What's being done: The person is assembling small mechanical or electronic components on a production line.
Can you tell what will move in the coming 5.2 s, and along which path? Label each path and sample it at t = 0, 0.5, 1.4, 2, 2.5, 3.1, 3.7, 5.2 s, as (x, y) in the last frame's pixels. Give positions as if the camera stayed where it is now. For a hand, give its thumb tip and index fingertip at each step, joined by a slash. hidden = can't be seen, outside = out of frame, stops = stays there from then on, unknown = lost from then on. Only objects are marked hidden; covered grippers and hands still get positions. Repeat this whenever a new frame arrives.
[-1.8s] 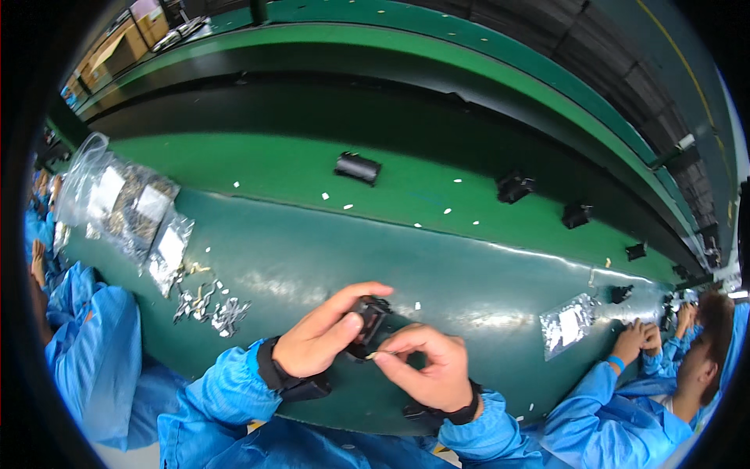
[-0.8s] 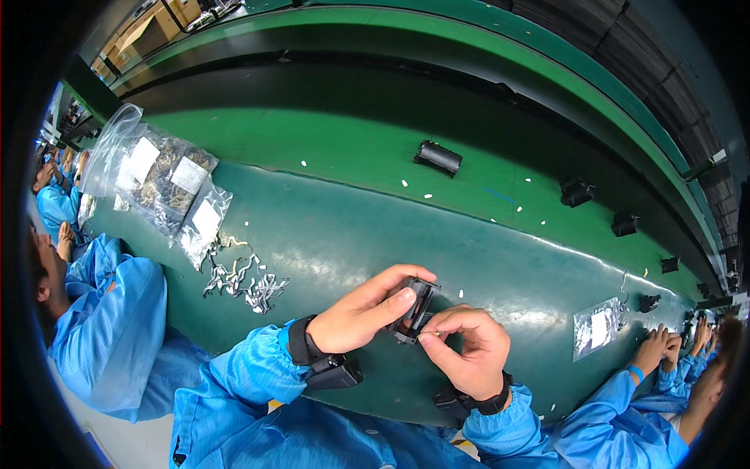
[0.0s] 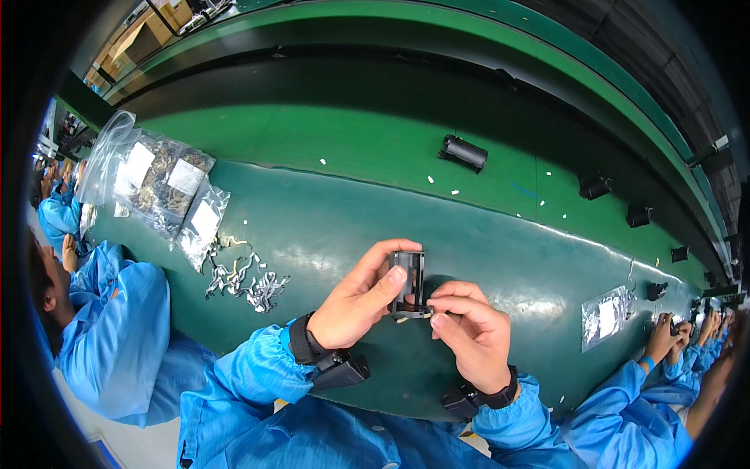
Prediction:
black plastic housing: (408, 284) (413, 299) (408, 329) (405, 330) (409, 334) (408, 343) (406, 339) (419, 311)
thin flex cable: (412, 317) (405, 332) (404, 355) (400, 361) (402, 356) hidden hidden (432, 326)
left hand: (400, 269)/(416, 250) (403, 272)/(431, 269) (422, 294)/(439, 299) (427, 314)/(443, 306) (422, 294)/(438, 297) (424, 297)/(438, 324) (420, 295)/(437, 309) (414, 330)/(434, 295)
right hand: (436, 321)/(433, 303) (430, 334)/(423, 318) (431, 354)/(424, 339) (424, 372)/(421, 347) (431, 359)/(420, 338) (428, 372)/(428, 348) (427, 362)/(434, 341) (437, 334)/(432, 319)

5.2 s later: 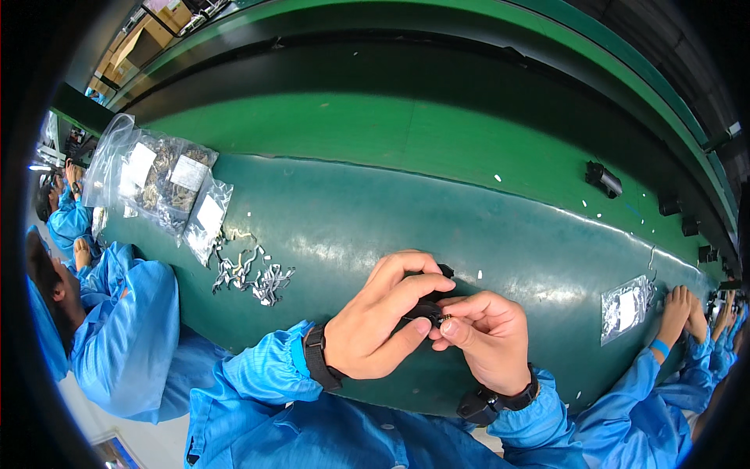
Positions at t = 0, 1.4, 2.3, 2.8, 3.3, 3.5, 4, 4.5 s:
black plastic housing: (429, 303) (429, 297) (432, 295) (386, 318) (213, 359) (365, 132) (409, 130) (400, 166)
thin flex cable: (443, 319) hidden (423, 299) hidden hidden hidden hidden hidden
left hand: (424, 323)/(444, 285) (414, 316)/(449, 285) (413, 299)/(421, 306) (425, 308)/(430, 301) (445, 238)/(432, 200) (426, 203)/(425, 181) (417, 197)/(436, 183) (399, 171)/(431, 182)
right hand: (448, 327)/(443, 311) (447, 315)/(456, 299) (435, 322)/(440, 296) (436, 325)/(438, 298) (488, 227)/(491, 227) (501, 92)/(494, 99) (486, 114)/(483, 120) (502, 186)/(510, 150)

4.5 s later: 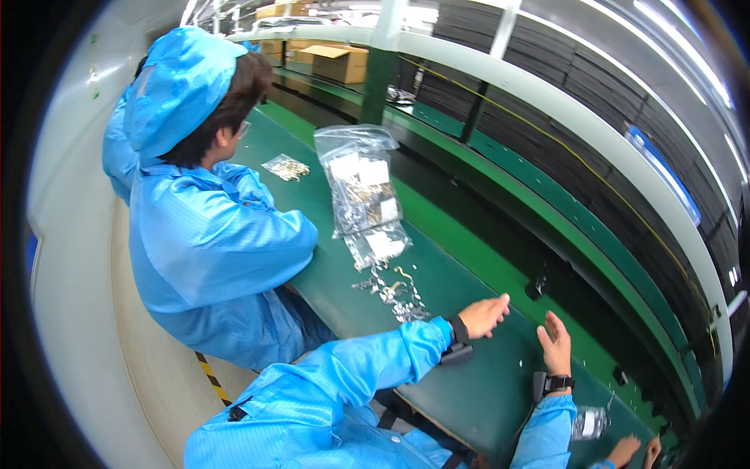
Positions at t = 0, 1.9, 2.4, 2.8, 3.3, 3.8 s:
thin flex cable: (404, 276) (404, 276) (404, 276) (410, 281) (415, 287) (407, 278)
left hand: (505, 296)/(504, 314) (492, 393)/(494, 386) (496, 388)/(498, 384) (465, 295)/(466, 288) (403, 279)/(411, 274) (398, 269)/(404, 265)
right hand: (540, 329)/(549, 314) (415, 287)/(414, 282) (454, 275)/(455, 273) (520, 342)/(516, 345) (558, 347)/(549, 352) (564, 350)/(555, 356)

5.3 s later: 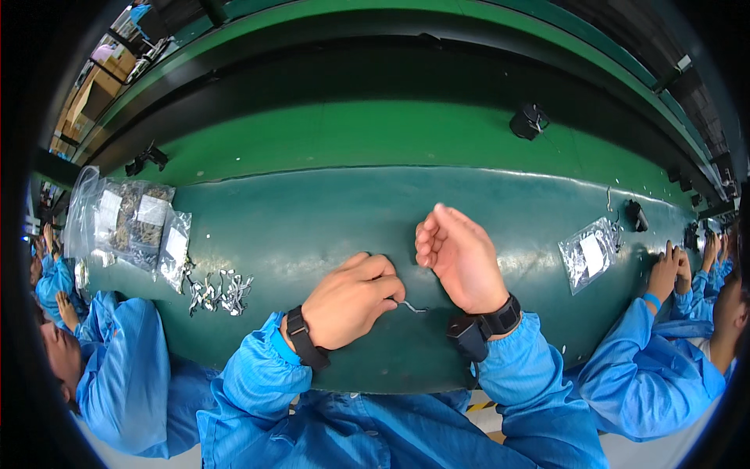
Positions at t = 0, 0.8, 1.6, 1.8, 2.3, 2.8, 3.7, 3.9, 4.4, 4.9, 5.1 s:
thin flex cable: (412, 308) (387, 267) (380, 263) (385, 268) (383, 265) (382, 262) (388, 265) (387, 264) (394, 269) (406, 283) (400, 285)
left hand: (392, 308)/(397, 293) (382, 274)/(376, 241) (382, 271)/(370, 255) (383, 273)/(371, 257) (379, 269)/(367, 252) (380, 271)/(370, 257) (379, 274)/(373, 262) (373, 267)/(369, 255) (375, 263)/(371, 251) (390, 282)/(385, 261) (387, 281)/(383, 256)
right hand: (446, 206)/(435, 225) (396, 261)/(392, 247) (397, 269)/(394, 255) (399, 266)/(398, 254) (398, 268)/(398, 254) (396, 270)/(394, 255) (404, 268)/(409, 253) (411, 264)/(418, 247) (480, 258)/(481, 249) (409, 264)/(399, 256) (403, 275)/(391, 269)

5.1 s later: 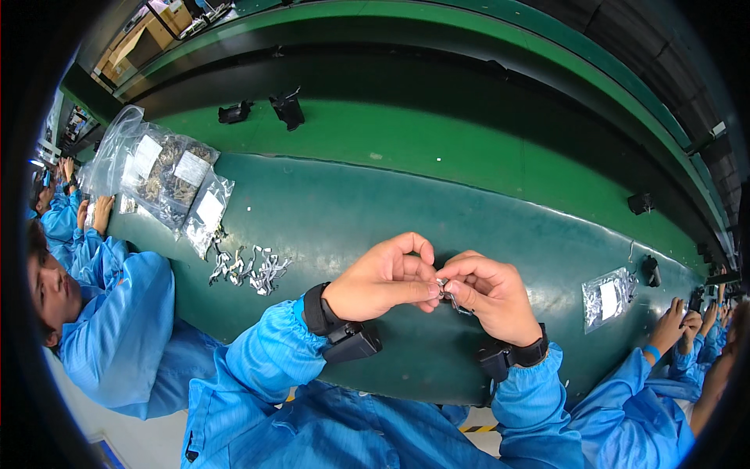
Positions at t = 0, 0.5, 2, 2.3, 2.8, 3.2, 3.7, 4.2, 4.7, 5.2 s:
thin flex cable: (449, 294) (445, 283) (429, 257) (413, 255) (403, 254) (451, 212) (452, 206) (506, 215) (436, 304) (431, 299)
black plastic housing: (234, 113) (234, 113) (234, 113) (234, 113) (234, 113) (234, 113) (303, 102) (459, 250) (430, 248) (432, 264)
left hand: (434, 289)/(434, 265) (438, 282)/(439, 268) (441, 268)/(442, 267) (422, 260)/(423, 258) (406, 256)/(405, 255) (363, 175)/(366, 151) (310, 115)/(293, 105) (413, 271)/(409, 196) (385, 287)/(433, 245) (399, 317)/(440, 260)
right hand: (451, 285)/(440, 278) (451, 283)/(446, 280) (451, 261)/(446, 260) (435, 261)/(430, 258) (422, 254)/(415, 256) (461, 223)/(456, 221) (459, 217)/(452, 214) (524, 239)/(523, 231) (441, 307)/(453, 302) (440, 301)/(451, 296)

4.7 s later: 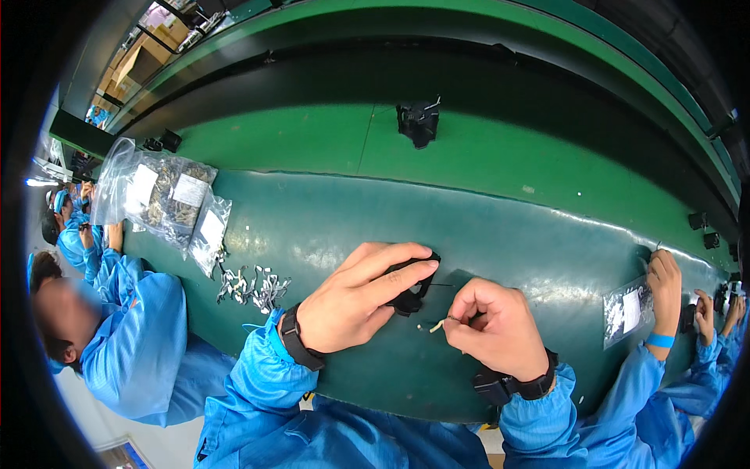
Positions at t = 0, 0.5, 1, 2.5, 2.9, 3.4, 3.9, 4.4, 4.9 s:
black plastic housing: (412, 285) (417, 303) (413, 299) (419, 305) (412, 293) (410, 292) (414, 294) (413, 297) (417, 309)
left hand: (386, 307)/(433, 266) (400, 339)/(440, 281) (398, 338)/(432, 267) (405, 341)/(441, 279) (412, 335)/(425, 255) (414, 336)/(423, 249) (417, 338)/(424, 248) (412, 331)/(432, 268) (419, 340)/(445, 289)
right hand: (446, 328)/(459, 322) (444, 322)/(455, 317) (449, 325)/(460, 316) (437, 323)/(456, 295) (445, 318)/(468, 295) (440, 322)/(464, 294) (442, 333)/(446, 281) (448, 329)/(442, 308) (436, 344)/(430, 319)

